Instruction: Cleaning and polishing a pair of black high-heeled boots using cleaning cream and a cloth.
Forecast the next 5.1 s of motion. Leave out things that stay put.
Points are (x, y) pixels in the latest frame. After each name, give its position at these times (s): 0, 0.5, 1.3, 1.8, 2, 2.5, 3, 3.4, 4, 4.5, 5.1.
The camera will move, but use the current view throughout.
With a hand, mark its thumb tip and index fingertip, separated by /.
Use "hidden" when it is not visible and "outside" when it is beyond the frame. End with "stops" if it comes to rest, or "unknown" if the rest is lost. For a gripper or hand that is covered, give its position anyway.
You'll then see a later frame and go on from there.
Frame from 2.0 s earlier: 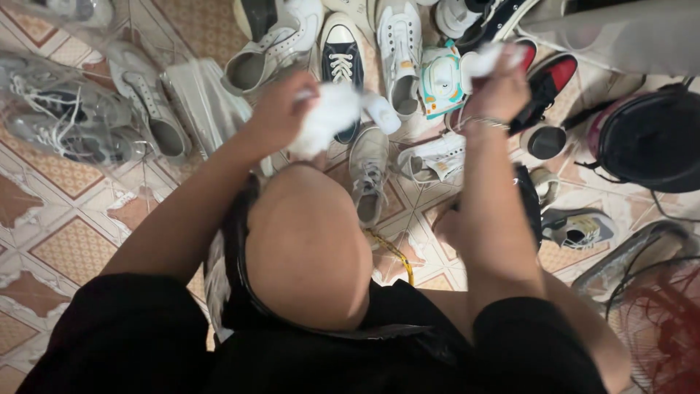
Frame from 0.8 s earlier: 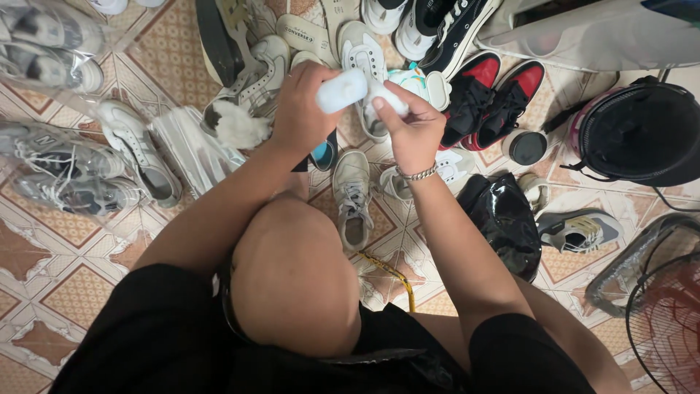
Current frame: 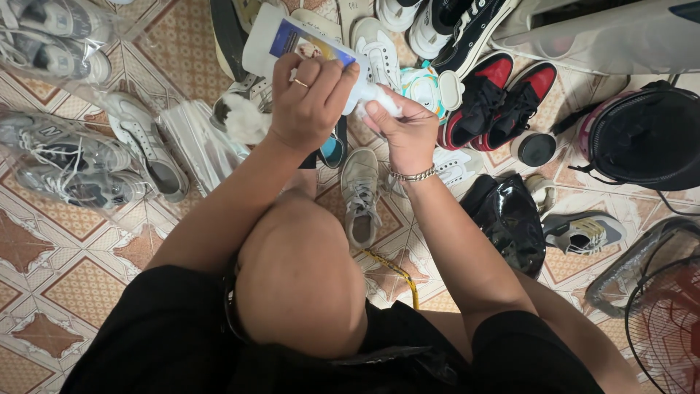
black patent high-heeled boot: (366, 364) (366, 364) (366, 364) (366, 364) (366, 364) (366, 364) (425, 328) (424, 349) (420, 344) stops
small white cotton pad: (380, 101) (351, 121) (334, 120) (402, 68) (520, 91) outside outside outside outside outside outside
white plastic bottle with blue label: (304, 58) (301, 76) (285, 117) (297, 108) (305, 107) (418, 293) hidden hidden hidden hidden hidden
black low-top sneaker with blue insole: (332, 137) (332, 137) (324, 47) outside outside outside outside outside hidden hidden hidden
left hand: (345, 76)/(352, 62) (320, 93)/(296, 69) (296, 127)/(281, 108) (300, 129)/(295, 93) (308, 135)/(290, 72) (366, 350)/(391, 342) outside/(504, 369) outside outside outside outside
right hand: (373, 106)/(379, 86) (344, 137)/(346, 121) (329, 128)/(321, 113) (391, 74)/(392, 57) (508, 104)/(514, 86) outside outside outside outside outside outside

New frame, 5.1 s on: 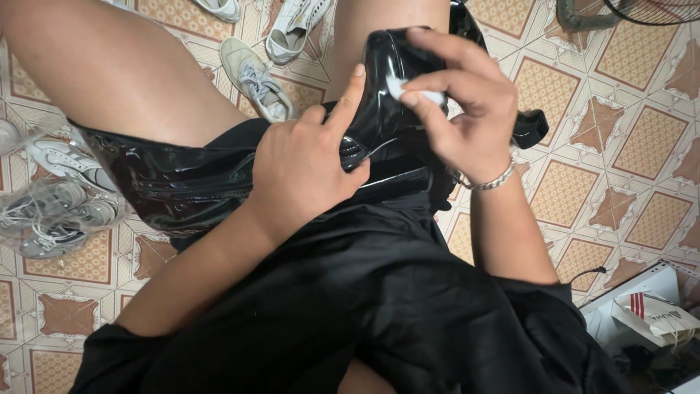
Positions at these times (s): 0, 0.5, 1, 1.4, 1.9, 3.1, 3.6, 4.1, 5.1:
black patent high-heeled boot: (330, 155) (331, 155) (333, 155) (333, 157) (333, 156) (329, 150) (327, 157) (327, 152) (283, 162)
small white cotton pad: (411, 92) (422, 71) (437, 58) (408, 101) (504, 51) (472, 83) (381, 136) (401, 80) (353, 111)
left hand: (366, 165)/(361, 64) (365, 166)/(359, 68) (366, 167)/(360, 68) (366, 167)/(360, 69) (368, 168)/(363, 71) (346, 174)/(338, 132) (348, 181)/(331, 135) (345, 175)/(325, 128) (279, 129)/(300, 135)
right hand: (416, 77)/(420, 69) (427, 72)/(429, 68) (427, 67)/(430, 70) (417, 81)/(421, 88) (493, 55)/(490, 49) (473, 90)/(474, 72) (383, 125)/(388, 111) (386, 102)/(391, 91) (348, 118)/(353, 110)

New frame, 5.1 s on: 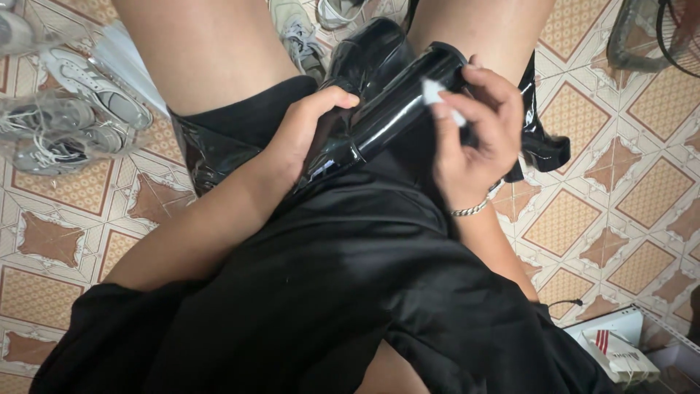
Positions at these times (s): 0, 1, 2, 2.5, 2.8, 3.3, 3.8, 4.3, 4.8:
black patent high-heeled boot: (339, 131) (345, 131) (405, 149) (417, 140) (423, 137) (416, 139) stops
small white cotton pad: (440, 98) (456, 87) outside (537, 53) (539, 36) (495, 60) (484, 67) (674, 95) (536, 120)
left hand: (348, 96)/(364, 108) (349, 106)/(362, 117) (393, 166)/(410, 121) (407, 154)/(406, 91) (413, 154)/(410, 93) (404, 153)/(399, 100) (407, 157)/(405, 106) (393, 149)/(397, 110) (394, 149)/(399, 113)
right hand: (431, 104)/(440, 97) (443, 98)/(452, 87) outside (536, 53)/(543, 52) (511, 62)/(514, 55) (508, 63)/(513, 59) (471, 84)/(479, 78) (659, 96)/(662, 96) (535, 124)/(544, 117)

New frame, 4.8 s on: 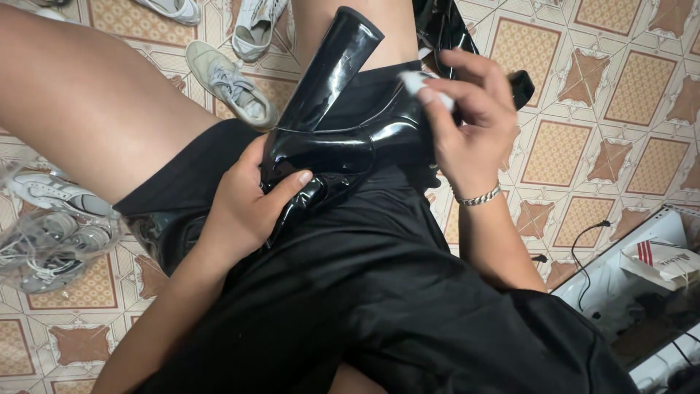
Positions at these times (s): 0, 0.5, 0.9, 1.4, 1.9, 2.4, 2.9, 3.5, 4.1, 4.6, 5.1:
black patent high-heeled boot: (326, 159) (317, 162) (314, 163) (310, 169) (310, 172) (313, 161) (333, 169) (323, 191) (305, 156) (285, 155) (265, 161)
small white cotton pad: (423, 89) (375, 133) (367, 133) (342, 139) (319, 163) (475, 70) (512, 81) (430, 11) (354, 63) (327, 85) (291, 146)
left hand: (305, 175)/(298, 139) (305, 176)/(293, 136) (306, 180)/(289, 137) (306, 183)/(286, 138) (308, 191)/(287, 138) (293, 178)/(293, 142) (255, 175)/(293, 180) (309, 232)/(298, 171) (283, 199)/(292, 95) (267, 188)/(284, 98) (226, 144)/(268, 102)
right hand: (425, 93)/(428, 84) (378, 131)/(382, 125) (371, 132)/(375, 132) (338, 142)/(340, 138) (320, 165)/(311, 160) (453, 80)/(457, 77) (506, 89)/(500, 58) (440, 16)/(430, 26) (360, 64)/(362, 58) (322, 96)/(323, 95) (297, 129)/(295, 125)

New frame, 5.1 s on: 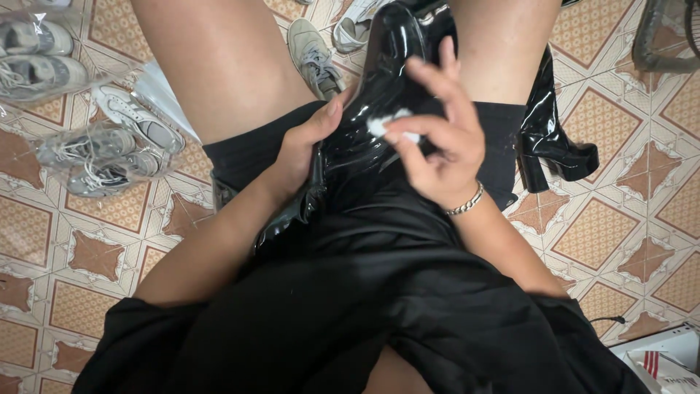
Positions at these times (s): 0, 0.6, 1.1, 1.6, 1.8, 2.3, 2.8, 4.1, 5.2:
black patent high-heeled boot: (359, 131) (355, 136) (357, 143) (370, 151) (377, 154) (381, 152) (378, 150) (336, 143) (403, 168)
small white cotton pad: (392, 127) (408, 99) (405, 109) (420, 43) (440, 61) (447, 83) (422, 40) (475, 117) (483, 114)
left hand: (340, 101)/(381, 79) (327, 140)/(370, 96) (334, 157)/(376, 99) (348, 176)/(381, 104) (352, 180)/(384, 103) (357, 178)/(384, 98) (354, 179)/(375, 103) (321, 138)/(339, 126) (392, 202)/(405, 109)
right hand: (404, 113)/(405, 109) (407, 102)/(406, 100) (408, 97)/(410, 95) (425, 34)/(438, 29) (436, 62)/(444, 56) (444, 82)/(454, 76) (414, 31)/(425, 37) (495, 120)/(475, 106) (475, 102)/(484, 108)

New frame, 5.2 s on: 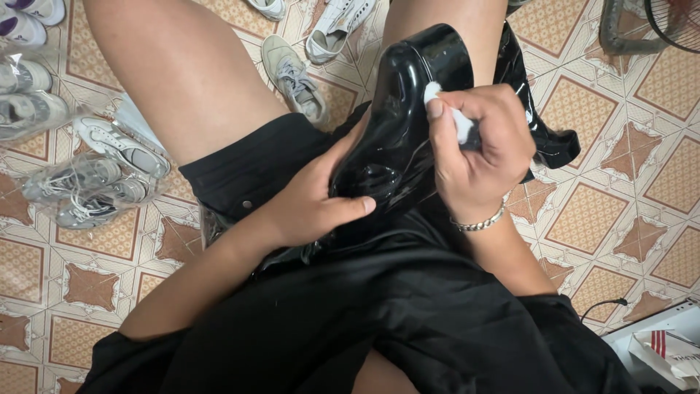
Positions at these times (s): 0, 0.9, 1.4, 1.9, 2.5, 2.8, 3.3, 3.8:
black patent high-heeled boot: (377, 170) (399, 163) (412, 168) (356, 132) (338, 144) (333, 138) (337, 154) (340, 153)
small white cotton pad: (447, 109) (498, 124) (654, 80) (514, 114) (423, 124) (382, 116) (416, 125) (413, 146)
left hand: (370, 204)/(374, 111) (383, 213)/(380, 112) (377, 218)/(406, 122) (340, 157)/(390, 104) (356, 152)/(351, 137) (347, 155)/(339, 127) (330, 166)/(273, 88) (343, 191)/(306, 88)
right hand: (438, 99)/(448, 104) (490, 108)/(489, 118) (666, 93)/(625, 95) (518, 110)/(514, 102) (415, 118)/(420, 117) (377, 114)/(383, 107) (406, 118)/(411, 117) (407, 136)/(416, 133)

